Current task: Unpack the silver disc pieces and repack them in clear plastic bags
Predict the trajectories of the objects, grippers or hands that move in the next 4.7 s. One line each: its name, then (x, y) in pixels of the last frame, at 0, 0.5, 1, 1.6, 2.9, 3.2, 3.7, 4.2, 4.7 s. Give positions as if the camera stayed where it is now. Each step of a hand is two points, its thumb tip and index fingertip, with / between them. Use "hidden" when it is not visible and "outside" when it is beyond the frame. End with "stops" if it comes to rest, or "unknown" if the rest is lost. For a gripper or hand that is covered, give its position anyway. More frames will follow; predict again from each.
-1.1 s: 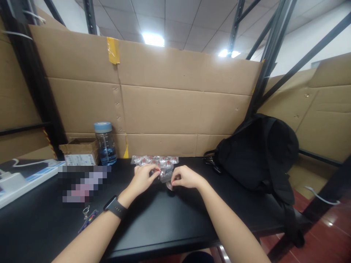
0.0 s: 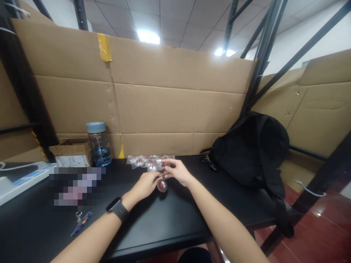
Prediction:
silver disc with red mark: (162, 186) (159, 195) (157, 195) (166, 179) (169, 181) (168, 177) hidden hidden hidden
silver disc with red mark: hidden (164, 183) (161, 191) hidden hidden hidden hidden hidden hidden
small clear plastic bag: (159, 169) (157, 171) (161, 173) (166, 180) (166, 180) (166, 180) (166, 181) (164, 176) (163, 172)
left hand: (162, 178)/(164, 181) (151, 177)/(157, 176) (152, 179)/(159, 179) (158, 185)/(164, 185) (165, 197)/(173, 189) (164, 198)/(172, 190) (156, 181)/(162, 182) (160, 177)/(160, 178) (157, 175)/(156, 179)
right hand: (164, 167)/(162, 161) (164, 194)/(157, 181) (161, 202)/(152, 191) (176, 180)/(168, 175) (175, 186)/(169, 182) (171, 181)/(168, 174) (168, 175)/(166, 170) (170, 178)/(170, 176) (170, 174)/(171, 176)

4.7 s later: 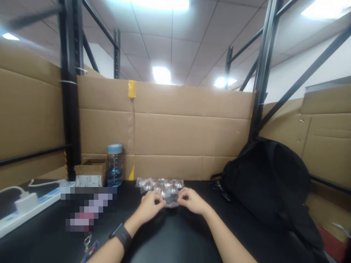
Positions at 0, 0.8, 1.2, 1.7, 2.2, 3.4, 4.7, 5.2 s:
small clear plastic bag: (171, 200) (170, 208) (168, 204) (169, 204) (146, 192) stops
small clear plastic bag: hidden hidden hidden hidden (163, 193) (163, 193) (168, 202) (170, 197)
left hand: (165, 203)/(164, 208) (161, 210)/(164, 205) (165, 209)/(169, 203) (165, 206)/(166, 202) (141, 194)/(142, 189) (142, 209)/(139, 199) (167, 212)/(170, 194) (170, 203)/(172, 192)
right hand: (178, 203)/(179, 205) (177, 215)/(170, 207) (175, 204)/(171, 203) (175, 206)/(173, 200) (180, 205)/(178, 198) (192, 208)/(193, 200) (173, 208)/(171, 198) (173, 201)/(171, 200)

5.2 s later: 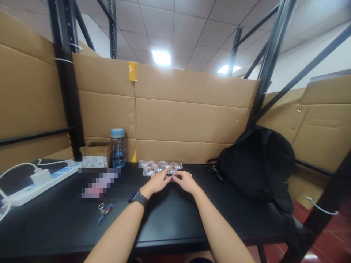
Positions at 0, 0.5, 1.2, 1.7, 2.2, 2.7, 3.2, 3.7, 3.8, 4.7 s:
small clear plastic bag: (171, 175) (175, 179) (175, 175) (177, 171) (174, 172) (191, 167) stops
left hand: (170, 180)/(172, 171) (171, 181)/(172, 170) (174, 172)/(172, 165) (173, 173)/(173, 171) (172, 173)/(170, 160) (167, 177)/(169, 173) (175, 181)/(178, 182) (174, 184)/(175, 186) (173, 185)/(174, 186) (167, 180)/(168, 179)
right hand: (173, 178)/(172, 178) (179, 169)/(177, 172) (180, 167)/(180, 167) (181, 168)/(184, 166) (180, 173)/(181, 161) (197, 169)/(194, 167) (191, 172)/(191, 174) (179, 181)/(178, 176) (176, 183)/(175, 178) (175, 184)/(174, 179)

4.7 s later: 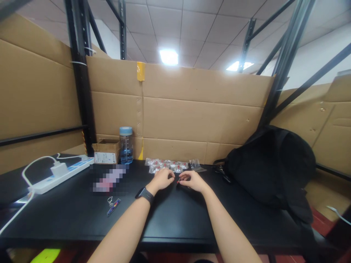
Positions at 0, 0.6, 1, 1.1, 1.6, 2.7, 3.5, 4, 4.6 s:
small clear plastic bag: (154, 169) (159, 169) (177, 177) (177, 182) (178, 184) (183, 176) (181, 170) (188, 164) (195, 164)
silver disc with red mark: (179, 181) (176, 186) (173, 189) stops
left hand: (172, 178)/(174, 178) (159, 172)/(161, 171) (175, 171)/(176, 171) (178, 171)/(179, 172) (177, 183)/(178, 176) (180, 173)/(181, 174) (176, 170)/(176, 170) (166, 164)/(164, 161) (167, 172)/(167, 166)
right hand: (180, 183)/(179, 178) (180, 186)/(180, 182) (182, 172)/(182, 170) (182, 174)/(182, 172) (181, 186)/(182, 180) (188, 170)/(189, 164) (186, 172)/(188, 167) (193, 166)/(191, 165) (200, 167)/(199, 167)

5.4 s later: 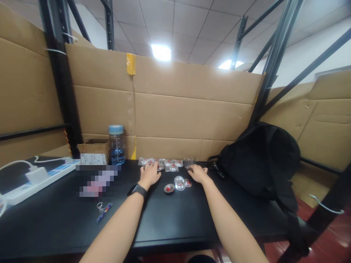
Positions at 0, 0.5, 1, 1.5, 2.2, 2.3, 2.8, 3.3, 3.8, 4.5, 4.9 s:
small clear plastic bag: (160, 165) (159, 163) (174, 173) (174, 172) (178, 162) (191, 156) (193, 160) (191, 161) (192, 160) (192, 160) hidden
silver disc with red mark: hidden hidden (175, 171) (175, 174) (169, 180) stops
small clear plastic bag: hidden hidden hidden hidden hidden hidden hidden hidden (156, 165) (172, 170) (176, 173)
left hand: (160, 172)/(159, 167) (160, 164)/(160, 165) (174, 170)/(174, 168) (172, 181)/(172, 170) (168, 168)/(169, 165) (164, 169)/(165, 166) (161, 171)/(163, 169) (168, 170)/(169, 163) (158, 169)/(160, 166) (175, 178)/(168, 159) (173, 177)/(171, 166)
right hand: (189, 171)/(188, 170) (185, 166)/(185, 162) (177, 170)/(177, 171) (179, 166)/(179, 169) (184, 161)/(187, 158) (194, 156)/(198, 157) (199, 162)/(199, 160) (190, 166)/(190, 162) (184, 168)/(182, 164) (177, 167)/(176, 167) (180, 164)/(179, 163)

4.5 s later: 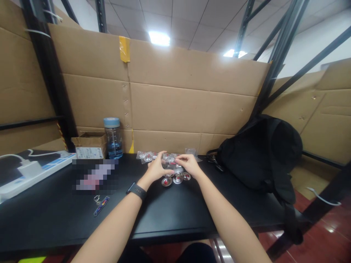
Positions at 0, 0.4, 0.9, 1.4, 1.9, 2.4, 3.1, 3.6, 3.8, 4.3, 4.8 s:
small clear plastic bag: (171, 164) (174, 167) (173, 164) (172, 160) (170, 155) (168, 155) (191, 154) hidden hidden hidden hidden
small clear plastic bag: hidden hidden hidden hidden hidden hidden (146, 156) (154, 157) (172, 160) (175, 161) (172, 158)
silver disc with red mark: hidden hidden hidden hidden hidden hidden hidden hidden (171, 159) (175, 167) (185, 181)
left hand: (173, 171)/(167, 153) (172, 171)/(169, 160) (169, 166)/(169, 162) (168, 159)/(169, 158) (165, 157)/(164, 156) (164, 158)/(164, 158) (148, 163)/(150, 155) (155, 155)/(155, 154) (169, 158)/(169, 157) (173, 162)/(172, 157) (167, 158)/(165, 158)
right hand: (175, 161)/(175, 161) (179, 157)/(178, 157) (178, 159)/(178, 158) (177, 159)/(178, 156) (181, 155)/(182, 150) (172, 162)/(170, 162) (192, 157)/(192, 159) (184, 156)/(182, 152) (177, 160)/(176, 153) (179, 157)/(178, 158) (177, 160)/(179, 156)

